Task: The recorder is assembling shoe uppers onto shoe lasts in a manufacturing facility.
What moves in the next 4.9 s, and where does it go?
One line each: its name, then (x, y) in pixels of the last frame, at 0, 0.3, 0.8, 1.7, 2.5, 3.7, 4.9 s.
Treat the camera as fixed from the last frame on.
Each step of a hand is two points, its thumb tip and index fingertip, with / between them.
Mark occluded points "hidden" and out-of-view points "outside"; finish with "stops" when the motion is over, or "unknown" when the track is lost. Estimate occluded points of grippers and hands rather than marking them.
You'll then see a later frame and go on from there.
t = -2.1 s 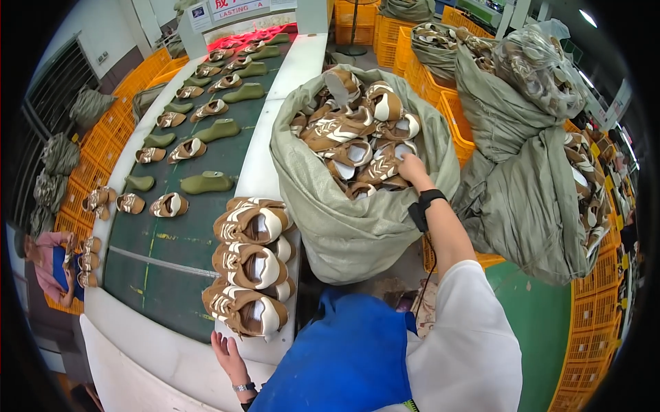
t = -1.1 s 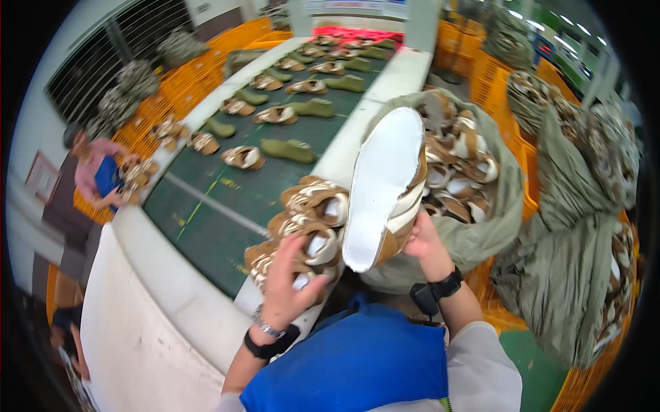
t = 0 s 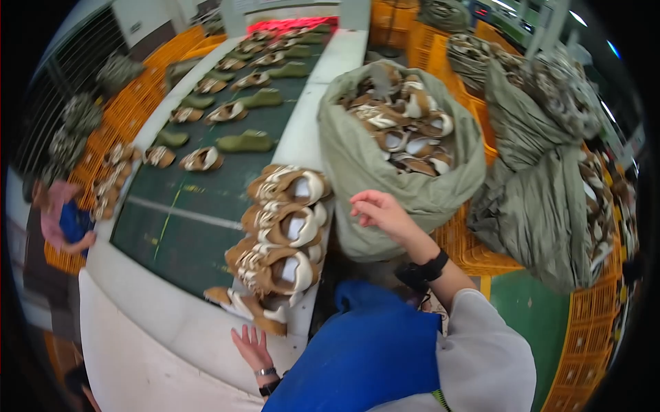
brown and white shoe upper: (415, 99) (415, 99) (426, 102) (273, 218) (292, 210) (305, 191) (305, 191)
brown and white shoe upper: (373, 115) (373, 115) (373, 115) (373, 115) (373, 115) (395, 123) (256, 255)
left hand: (234, 334)/(232, 331) (252, 325)/(234, 322) (230, 344)/(215, 345) (215, 211)/(215, 213) (263, 305)/(246, 299) (295, 246)/(287, 230) (265, 270)/(242, 255)
right hand: (358, 204)/(351, 202) (400, 132)/(399, 127) (434, 105)/(439, 106) (345, 191)/(327, 213) (320, 218)/(316, 215) (410, 142)/(404, 142) (398, 163)/(394, 160)

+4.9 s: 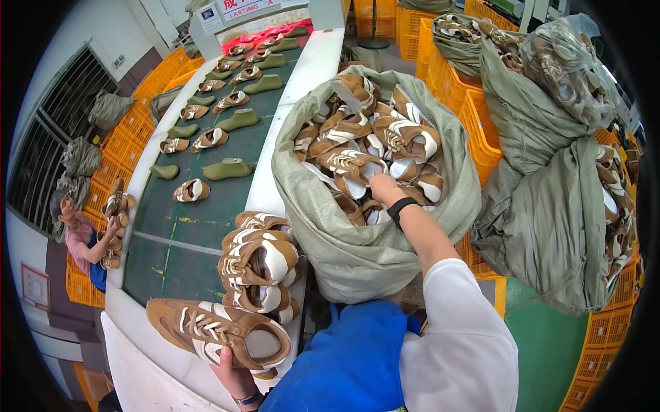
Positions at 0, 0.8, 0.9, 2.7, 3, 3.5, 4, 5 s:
brown and white shoe upper: (219, 332) (223, 331) (222, 332) (224, 323) (228, 313) (231, 311) (228, 324) (233, 333)
brown and white shoe upper: hidden hidden hidden (317, 176) (354, 134) (387, 181) stops
brown and white shoe upper: (351, 165) (360, 156) (351, 155) (340, 145) (340, 145) (340, 145) (340, 145) (299, 153)
left hand: (223, 350)/(208, 330) (228, 349)/(211, 329) (228, 351)/(211, 330) (238, 343)/(219, 335) (233, 335)/(215, 322) (234, 335)/(218, 318) (233, 343)/(215, 326) (248, 353)/(224, 344)
right hand: (379, 189)/(374, 184) (357, 174)/(357, 169) (356, 159)/(357, 153) (322, 173)/(316, 162) (378, 105)/(371, 103) (334, 233)/(331, 215) (309, 198)/(319, 199) (304, 149)/(305, 135)

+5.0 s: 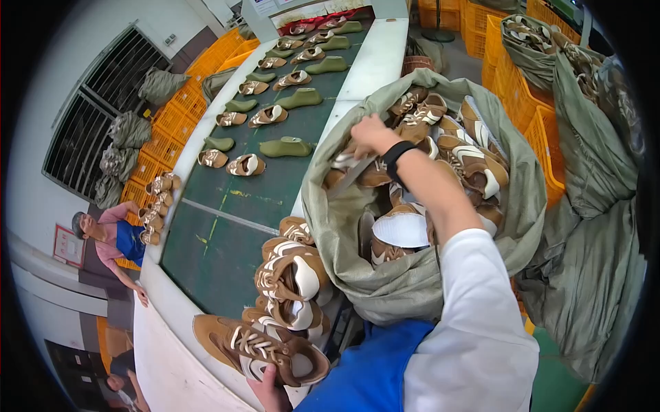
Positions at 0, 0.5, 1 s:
brown and white shoe upper: (261, 351) (256, 338) hidden
brown and white shoe upper: (356, 163) (417, 176) (385, 263)
left hand: (272, 366)/(250, 351) (261, 358)/(246, 336) unknown
right hand: (361, 158)/(363, 142) (444, 196)/(445, 191) (411, 274)/(414, 267)

